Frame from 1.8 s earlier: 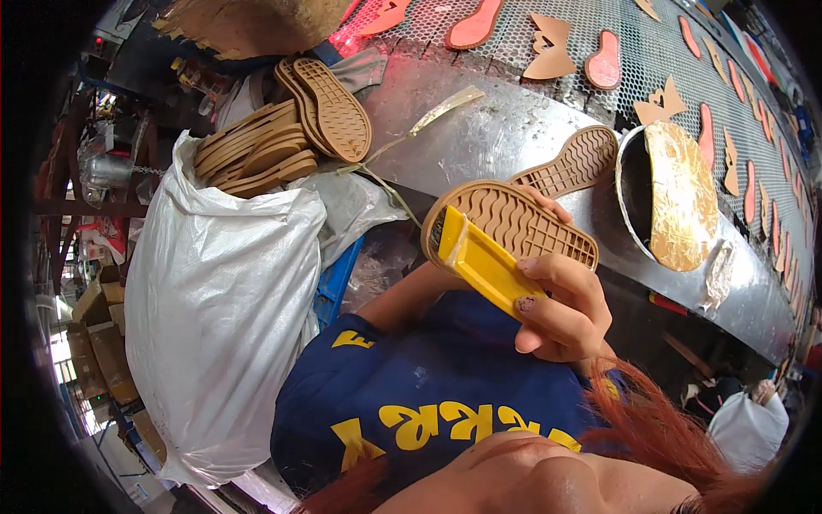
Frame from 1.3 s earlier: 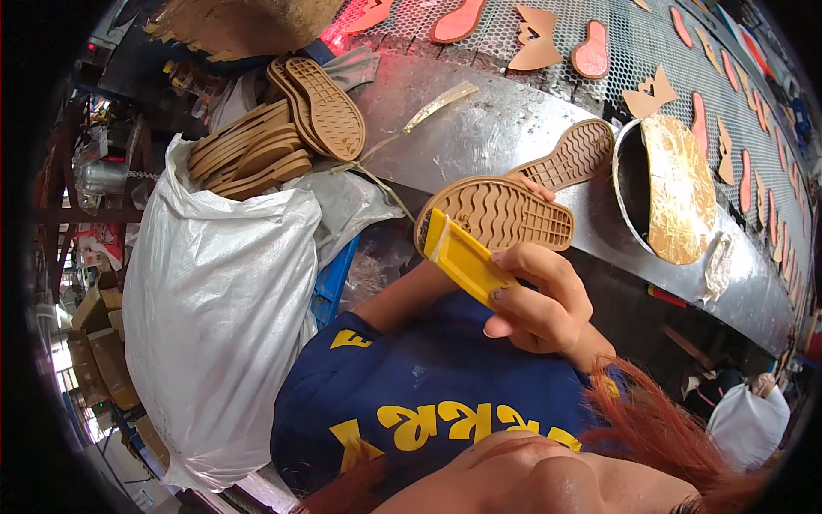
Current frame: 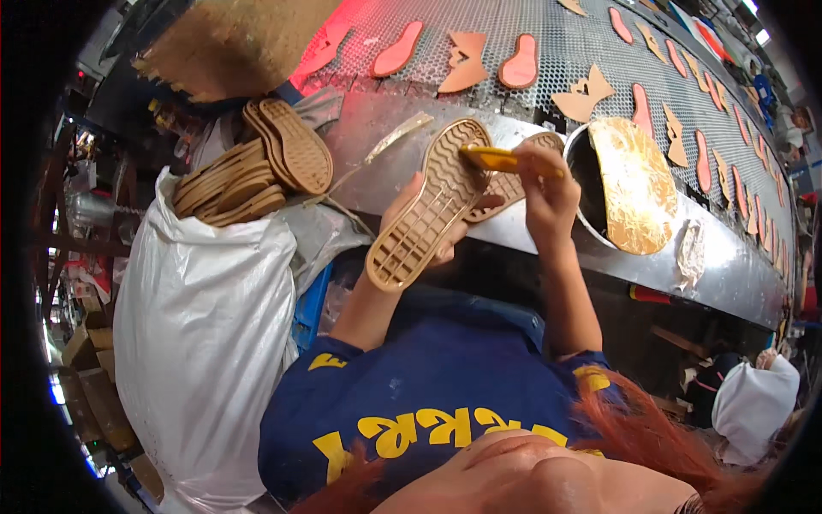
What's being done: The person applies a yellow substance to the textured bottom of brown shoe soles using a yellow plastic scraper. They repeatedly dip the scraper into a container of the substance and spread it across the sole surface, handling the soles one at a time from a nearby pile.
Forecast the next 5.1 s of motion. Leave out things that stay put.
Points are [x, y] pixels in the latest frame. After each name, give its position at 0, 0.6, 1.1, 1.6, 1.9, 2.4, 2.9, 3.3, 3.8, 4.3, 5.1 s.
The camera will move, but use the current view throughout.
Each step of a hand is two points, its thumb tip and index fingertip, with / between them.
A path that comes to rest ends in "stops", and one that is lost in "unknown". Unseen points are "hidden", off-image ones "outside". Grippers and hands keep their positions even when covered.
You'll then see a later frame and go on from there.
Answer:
yellow plastic scraper brush: [498, 159] [559, 171] [634, 222] [608, 209] [599, 203] [596, 189] [636, 174] [585, 167] [591, 179] [610, 185] [536, 221]
brown shoe sole: [432, 203] [443, 207] outside stops
brown shoe sole: [503, 188] [503, 188] [503, 188] [518, 180] [528, 187] [444, 157] [517, 175] [543, 203] [550, 214] [566, 224] [554, 188]
left hand: [406, 175]/[460, 180] [423, 172]/[462, 159] [489, 136]/[467, 92] [487, 219]/[476, 185] [478, 226]/[493, 212] [424, 221]/[428, 181] [458, 268]/[474, 197] [455, 308]/[495, 225] [466, 325]/[506, 234] [449, 319]/[504, 236] [450, 262]/[492, 198]
right hand: [507, 187]/[499, 172] [590, 185]/[592, 172] [650, 242]/[654, 232] [606, 197]/[609, 187] [598, 199]/[600, 192] [619, 193]/[616, 190] [665, 213]/[653, 195] [586, 205]/[603, 192] [588, 220]/[607, 208] [611, 223]/[626, 214] [537, 253]/[556, 242]

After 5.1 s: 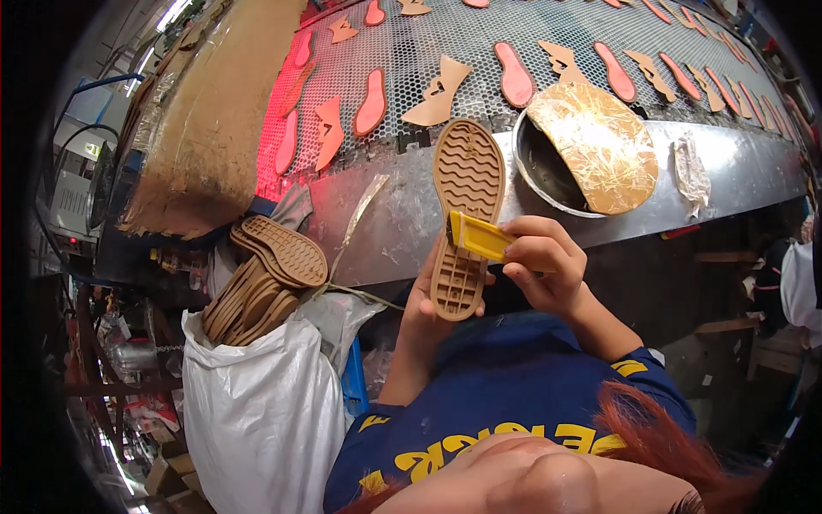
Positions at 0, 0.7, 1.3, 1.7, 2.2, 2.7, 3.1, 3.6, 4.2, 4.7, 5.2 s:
yellow plastic scraper brush: [485, 239] [471, 270] [472, 252] [479, 236] [557, 166] [565, 171] [562, 171] [558, 172] [554, 173] [554, 172] [557, 180]
brown shoe sole: [465, 212] [444, 203] [448, 211] [455, 211] [391, 216] [381, 225] [411, 233] [417, 233] [417, 229] [424, 235] [426, 237]
left hand: [425, 308]/[453, 230] [410, 281]/[436, 216] [389, 283]/[443, 224] [395, 276]/[446, 219] [442, 283]/[404, 223] [378, 252]/[401, 221] [382, 230]/[414, 203] [386, 230]/[420, 204] [418, 241]/[416, 208] [439, 251]/[419, 215] [444, 250]/[422, 218]
right hand: [500, 267]/[512, 249] [494, 285]/[497, 268] [504, 235]/[495, 233] [507, 206]/[501, 208] [583, 169]/[578, 163] [569, 174]/[565, 168] [568, 182]/[564, 172] [565, 184]/[559, 168] [555, 175]/[553, 161] [553, 175]/[553, 164] [556, 180]/[555, 169]

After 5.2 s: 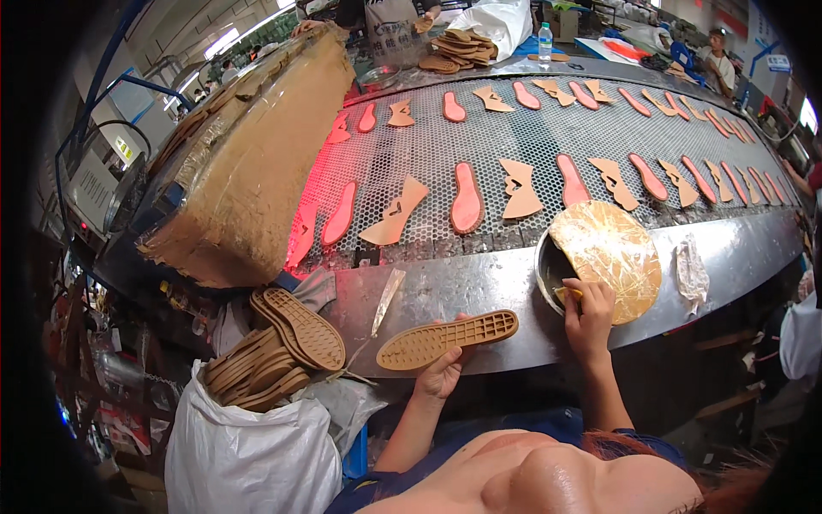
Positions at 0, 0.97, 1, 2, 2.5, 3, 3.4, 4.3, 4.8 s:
yellow plastic scraper brush: [570, 293] [569, 291] [576, 288] [492, 304] [446, 350] [418, 386] [426, 403] [433, 402] [494, 314]
brown shoe sole: [446, 339] [380, 387] [375, 397] [396, 419] [408, 395] [369, 412] [361, 416] [406, 375] [397, 361]
left hand: [459, 352]/[442, 321] [438, 350]/[388, 326] [437, 358]/[378, 334] [475, 360]/[437, 321] [420, 352]/[390, 322] [418, 376]/[404, 322] [425, 353]/[437, 320] [434, 335]/[455, 322] [382, 349]/[440, 323]
right hand: [569, 293]/[569, 283] [582, 289]/[582, 285] [587, 286]/[588, 282] [491, 337]/[514, 315] [452, 382]/[471, 356] [421, 421]/[445, 391] [436, 443]/[451, 408] [456, 424]/[463, 405] [517, 335]/[520, 318]

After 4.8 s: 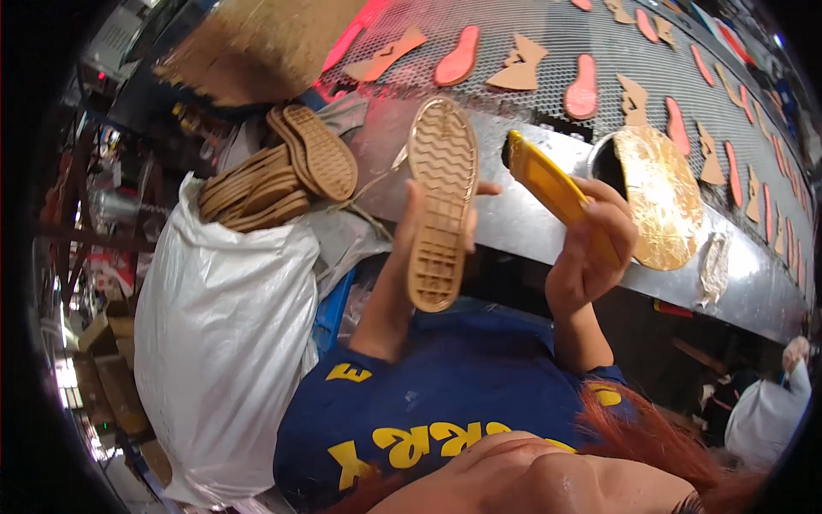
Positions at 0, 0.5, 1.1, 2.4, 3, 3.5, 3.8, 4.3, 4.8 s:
yellow plastic scraper brush: [555, 188] [459, 241] [505, 188] [554, 222] [558, 221] [556, 216] [558, 211] [522, 193] [578, 137]
brown shoe sole: [441, 202] [444, 208] [472, 213] [485, 8] stops
left hand: [410, 186]/[479, 177] [415, 175]/[483, 174] [428, 190]/[479, 193] [522, 148]/[520, 114] [375, 189]/[348, 175] [384, 187]/[368, 174] [442, 278]/[442, 277] [402, 303]/[395, 301] [458, 286]/[450, 282]
right hand: [570, 222]/[582, 206] [501, 230]/[493, 222] [529, 204]/[521, 194] [580, 213]/[571, 204] [580, 212]/[572, 203] [580, 210]/[572, 200] [581, 208]/[573, 197] [556, 198]/[540, 191] [604, 140]/[591, 133]

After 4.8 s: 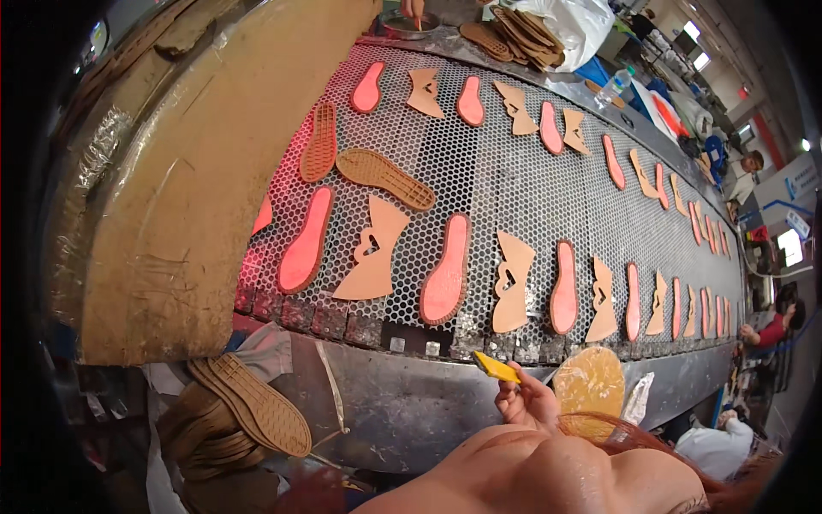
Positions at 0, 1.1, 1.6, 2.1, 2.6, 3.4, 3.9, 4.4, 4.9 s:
yellow plastic scraper brush: [497, 369] [660, 383] [657, 404] [657, 398] [655, 403] [582, 423] [566, 422] [602, 431] [579, 440]
brown shoe sole: [262, 405] [262, 405] [262, 405] [287, 399] [292, 423] [457, 462] [498, 410] [527, 427] [536, 437]
left hand: [393, 458]/[384, 453] [392, 448]/[383, 437] [385, 485]/[389, 472] [333, 432]/[306, 419] [318, 469]/[303, 464] [473, 470]/[453, 459] [467, 441]/[490, 419] [484, 452]/[516, 431] [495, 466]/[524, 436]
right hand: [524, 371]/[511, 363] [666, 405]/[667, 390] [655, 424]/[658, 411] [657, 418]/[660, 404] [655, 424]/[659, 411] [590, 430]/[595, 427] [579, 424]/[579, 418] [614, 457]/[612, 442] [570, 472]/[576, 451]

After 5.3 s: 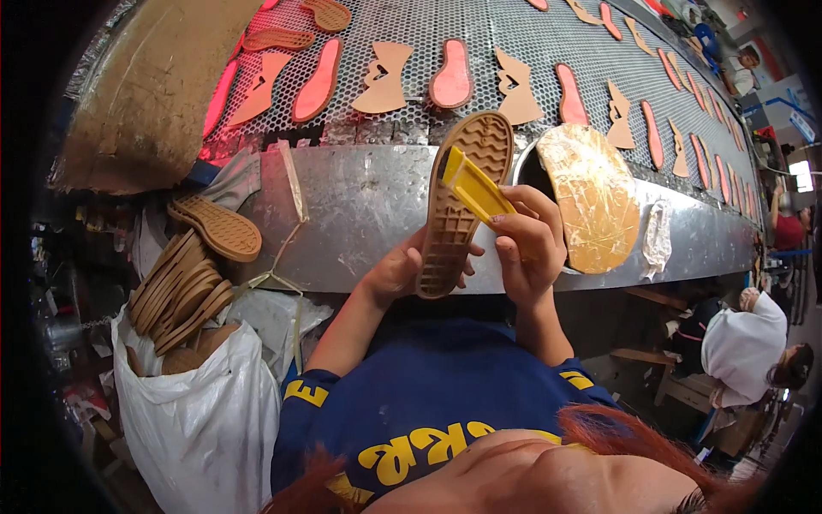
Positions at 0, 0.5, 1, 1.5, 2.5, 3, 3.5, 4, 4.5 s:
yellow plastic scraper brush: [479, 190] [454, 242] [453, 284] [459, 264] [537, 210] [545, 223] [494, 249] [454, 256] [399, 268]
brown shoe sole: [462, 203] [449, 205] [448, 218] [442, 222] [383, 221] [359, 241] [371, 266] [374, 271] [347, 269]
left hand: [411, 248]/[466, 219] [397, 227]/[450, 203] [392, 225]/[458, 205] [381, 217]/[455, 203] [436, 271]/[421, 202] [413, 261]/[388, 201] [429, 270]/[343, 209] [435, 268]/[382, 206] [304, 238]/[370, 190]
right hand: [502, 236]/[502, 216] [462, 273]/[472, 259] [461, 310]/[468, 296] [492, 260]/[489, 253] [548, 224]/[544, 214] [579, 256]/[564, 234] [493, 291]/[507, 258] [452, 317]/[470, 277] [403, 328]/[421, 286]

